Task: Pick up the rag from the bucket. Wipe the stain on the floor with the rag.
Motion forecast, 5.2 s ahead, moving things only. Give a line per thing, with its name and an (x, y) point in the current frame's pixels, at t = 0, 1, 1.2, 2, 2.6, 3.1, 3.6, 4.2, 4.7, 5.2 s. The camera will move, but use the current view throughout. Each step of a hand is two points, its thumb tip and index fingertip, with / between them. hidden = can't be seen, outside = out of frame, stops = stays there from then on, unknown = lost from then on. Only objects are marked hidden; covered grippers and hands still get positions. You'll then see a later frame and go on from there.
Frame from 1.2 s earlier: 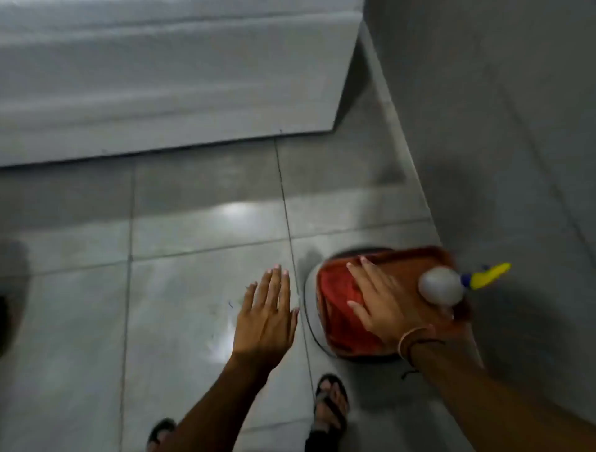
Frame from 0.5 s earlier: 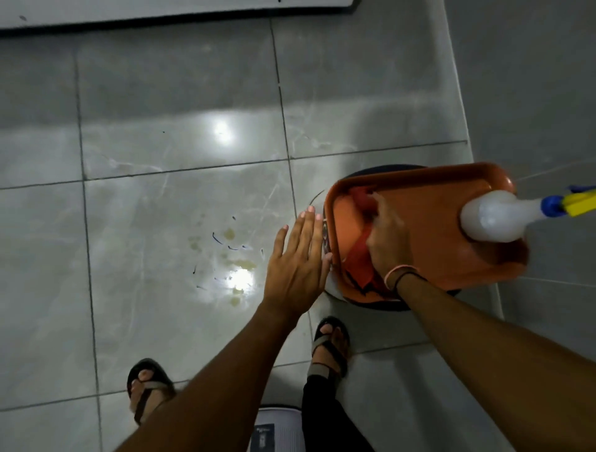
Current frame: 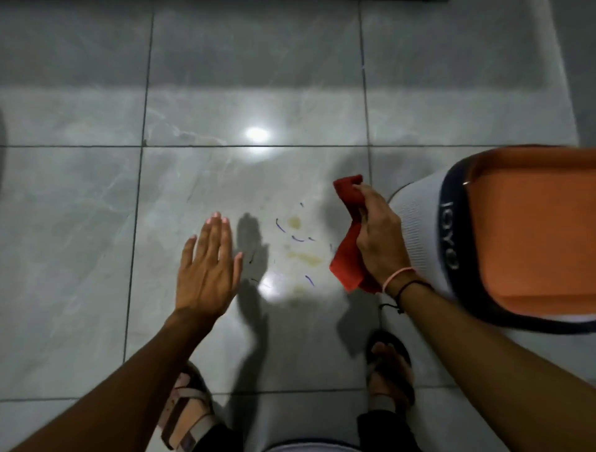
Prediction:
red rag: (352, 237) (271, 237) (277, 234) (268, 326) (271, 307) (335, 212) (306, 268) (287, 296) (260, 287) (248, 180)
left hand: (238, 253)/(220, 221) (190, 275)/(181, 250) stops
right hand: (366, 211)/(360, 186) (247, 248)/(241, 223) (266, 231)/(260, 208) (264, 336)/(238, 333) (256, 315)/(241, 294) (321, 203)/(328, 181) (296, 271)/(283, 254) (280, 304)/(259, 294) (245, 302)/(231, 278) (232, 181)/(225, 160)

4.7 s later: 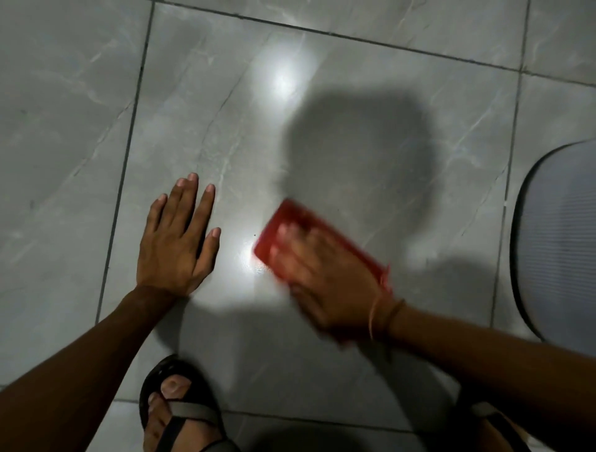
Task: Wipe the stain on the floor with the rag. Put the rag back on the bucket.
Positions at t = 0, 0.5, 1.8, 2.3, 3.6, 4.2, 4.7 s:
red rag: (319, 266) (329, 88) (350, 318) (372, 145) (415, 145) hidden outside
right hand: (294, 284)/(278, 244) (301, 85)/(294, 45) (350, 332)/(315, 318) (353, 126)/(388, 97) (389, 139)/(410, 110) unknown

